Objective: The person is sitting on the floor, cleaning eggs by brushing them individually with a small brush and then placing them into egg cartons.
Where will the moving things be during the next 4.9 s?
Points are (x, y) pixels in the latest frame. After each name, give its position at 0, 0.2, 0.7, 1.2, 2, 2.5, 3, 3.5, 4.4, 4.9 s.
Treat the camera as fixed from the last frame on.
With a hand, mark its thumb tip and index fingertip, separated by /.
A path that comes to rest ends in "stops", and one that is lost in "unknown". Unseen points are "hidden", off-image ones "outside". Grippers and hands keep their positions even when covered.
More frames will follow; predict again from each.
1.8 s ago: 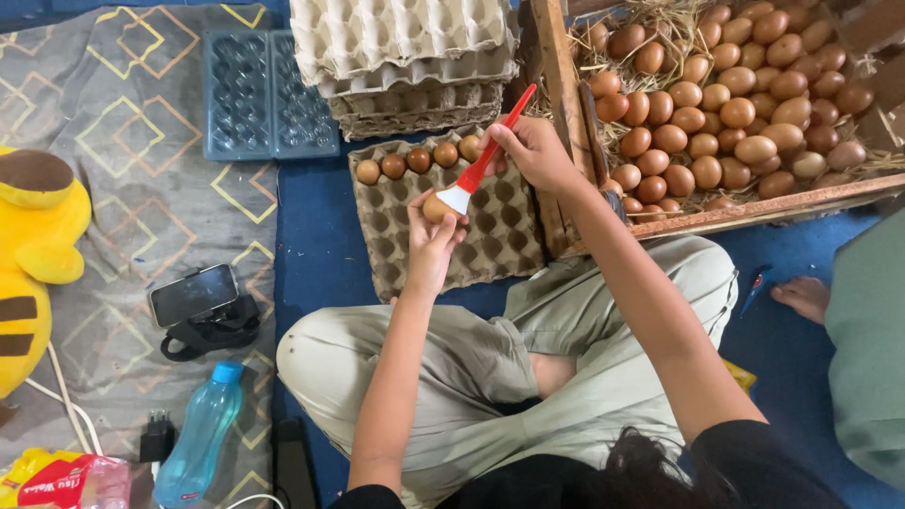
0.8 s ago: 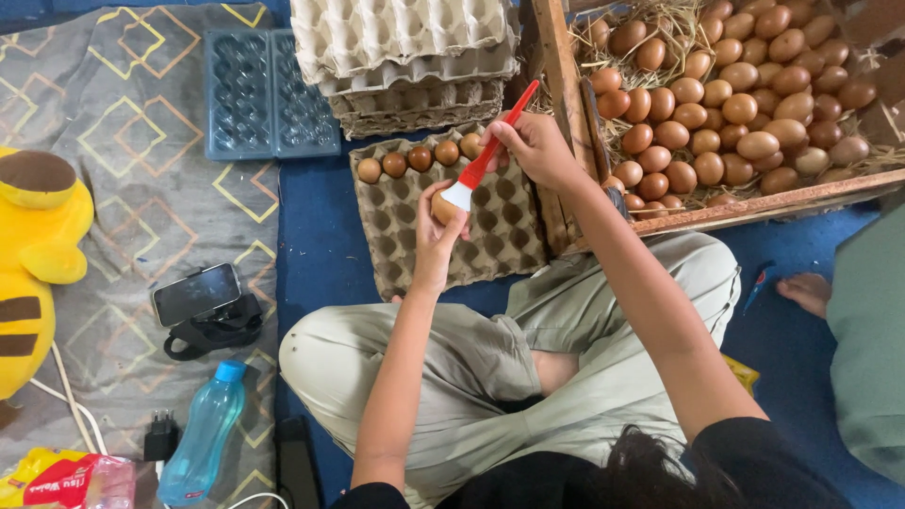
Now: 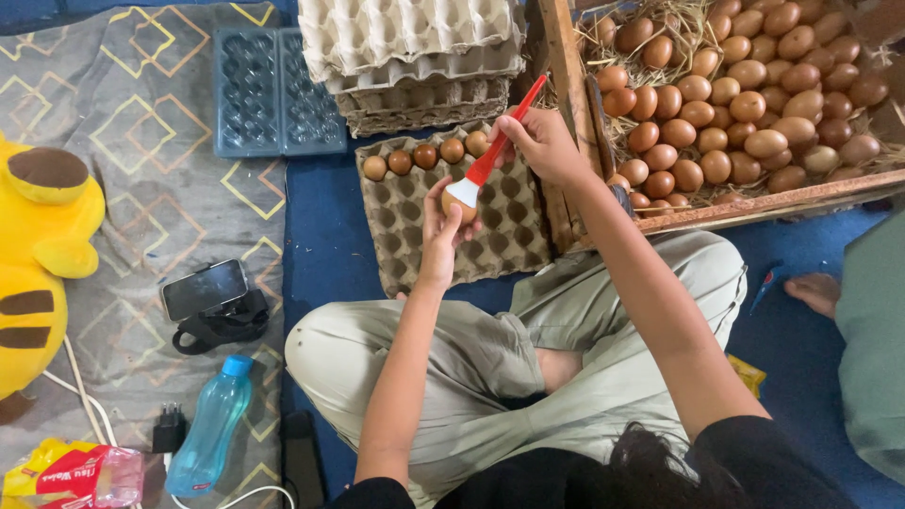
brown egg: (458, 206) (457, 206) (458, 205) (456, 202) (451, 200) (440, 200) (439, 197) (438, 197) (448, 202) (441, 205)
left hand: (457, 202)/(451, 178) (462, 203)/(456, 182) (448, 196)/(457, 173) (437, 195)/(451, 171) (417, 194)/(438, 170) (434, 193)/(437, 170) (419, 191)/(429, 174) (417, 189)/(431, 168) (419, 193)/(441, 174) (439, 193)/(443, 175)

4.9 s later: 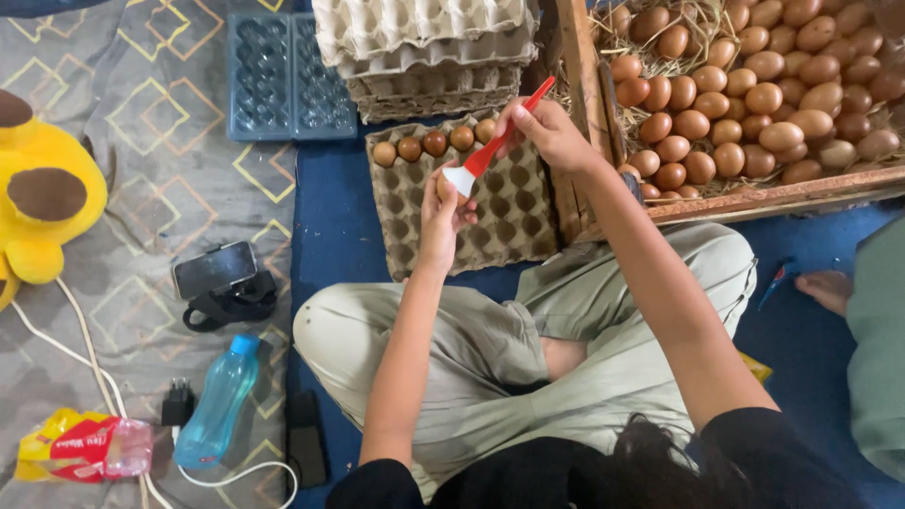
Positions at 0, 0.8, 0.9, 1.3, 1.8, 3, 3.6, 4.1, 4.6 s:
brown egg: (452, 191) (446, 172) (444, 170) (443, 169) (440, 166) (448, 172) (455, 175) (443, 171) (445, 174)
red brush with white bristles: (498, 139) (486, 118) (482, 117) (488, 112) (494, 109) (497, 114) stops
left hand: (451, 179)/(456, 161) (440, 169)/(442, 152) (435, 167)/(442, 151) (435, 163)/(444, 148) (435, 162)/(441, 139) (431, 169)/(451, 161) (433, 170)/(452, 153) (440, 172)/(441, 149) (450, 173)/(443, 151)
right hand: (513, 108)/(498, 133) (482, 111)/(484, 108) (478, 117)/(483, 107) (482, 112)/(481, 108) (489, 108)/(487, 103) (490, 116)/(488, 110) (486, 123)/(483, 117) stops

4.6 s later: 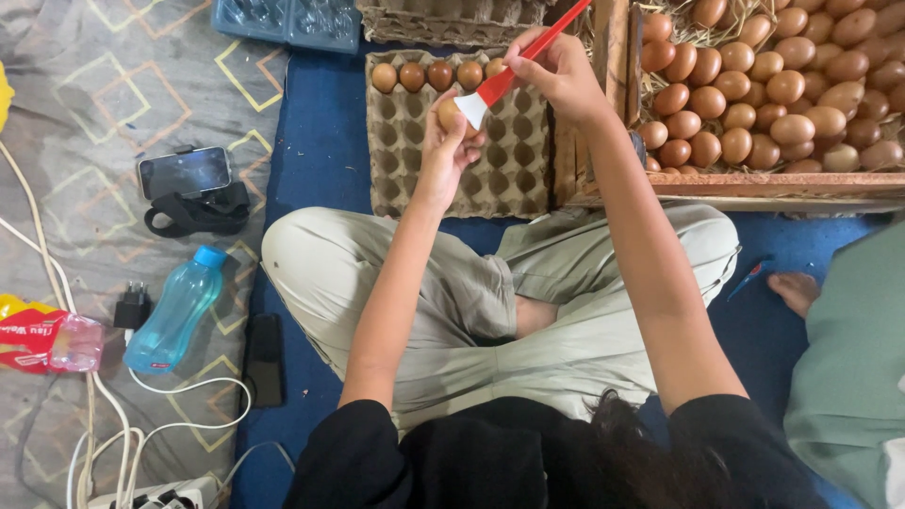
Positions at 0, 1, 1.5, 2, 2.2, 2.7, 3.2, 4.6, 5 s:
brown egg: (457, 116) (463, 120) (461, 114) (471, 119) (466, 117) (459, 117) (474, 127) (467, 117) (470, 127)
left hand: (463, 115)/(457, 90) (467, 120)/(463, 98) (447, 111)/(463, 93) (453, 113)/(474, 98) (465, 118)/(468, 92) (460, 113)/(463, 89) (457, 113)/(475, 99) (463, 121)/(463, 95) (473, 124)/(476, 98)

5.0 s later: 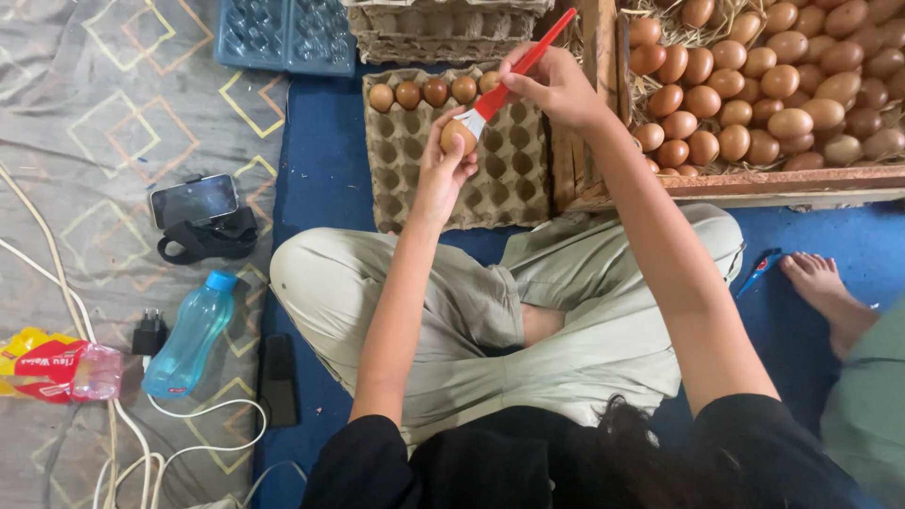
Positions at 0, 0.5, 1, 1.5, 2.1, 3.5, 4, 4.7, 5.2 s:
red brush with white bristles: (516, 73) (532, 81) stops
right hand: (509, 81)/(503, 77) (527, 85)/(522, 80) stops

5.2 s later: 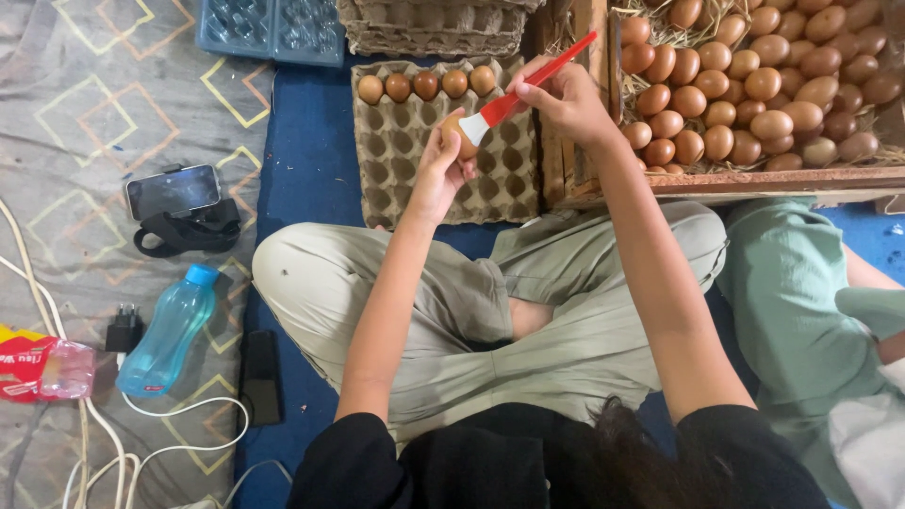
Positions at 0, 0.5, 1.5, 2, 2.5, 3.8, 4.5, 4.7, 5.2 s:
left hand: (453, 133)/(464, 111) (460, 137)/(462, 109) (463, 141)/(461, 110) (446, 131)/(465, 112) (447, 131)/(472, 117) (459, 134)/(471, 108) (457, 134)/(462, 105) (461, 134)/(463, 105) (482, 148)/(471, 112)
right hand: (521, 91)/(516, 87) (519, 92)/(515, 88) (519, 90)/(517, 86) (517, 94)/(519, 92) (520, 95)/(517, 92) (522, 93)/(522, 89) (520, 93)/(521, 91) (530, 81)/(535, 79) (522, 89)/(522, 90)

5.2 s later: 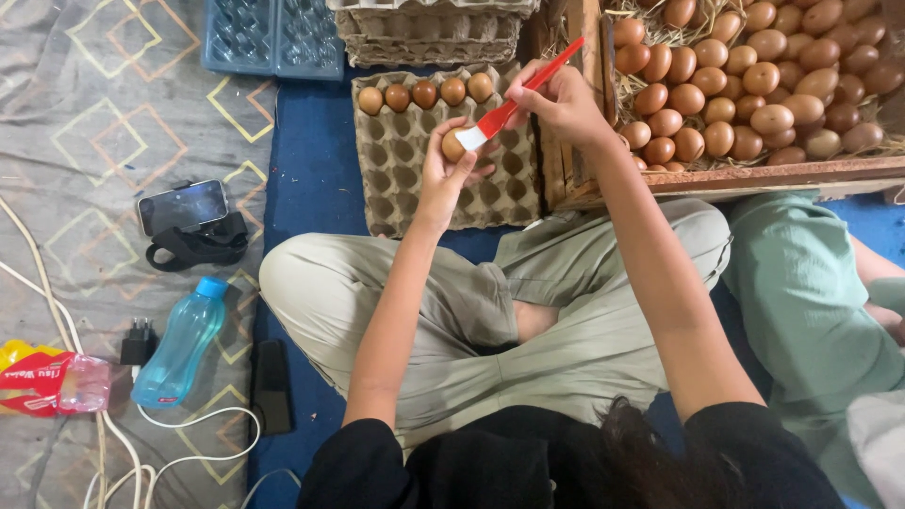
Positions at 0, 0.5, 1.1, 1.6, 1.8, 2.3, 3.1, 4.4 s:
left hand: (477, 154)/(464, 119) (445, 143)/(455, 128) (446, 140)/(457, 115) (458, 145)/(462, 118) (442, 140)/(458, 122) (462, 147)/(467, 120) (462, 146)/(462, 115) (443, 141)/(451, 124)

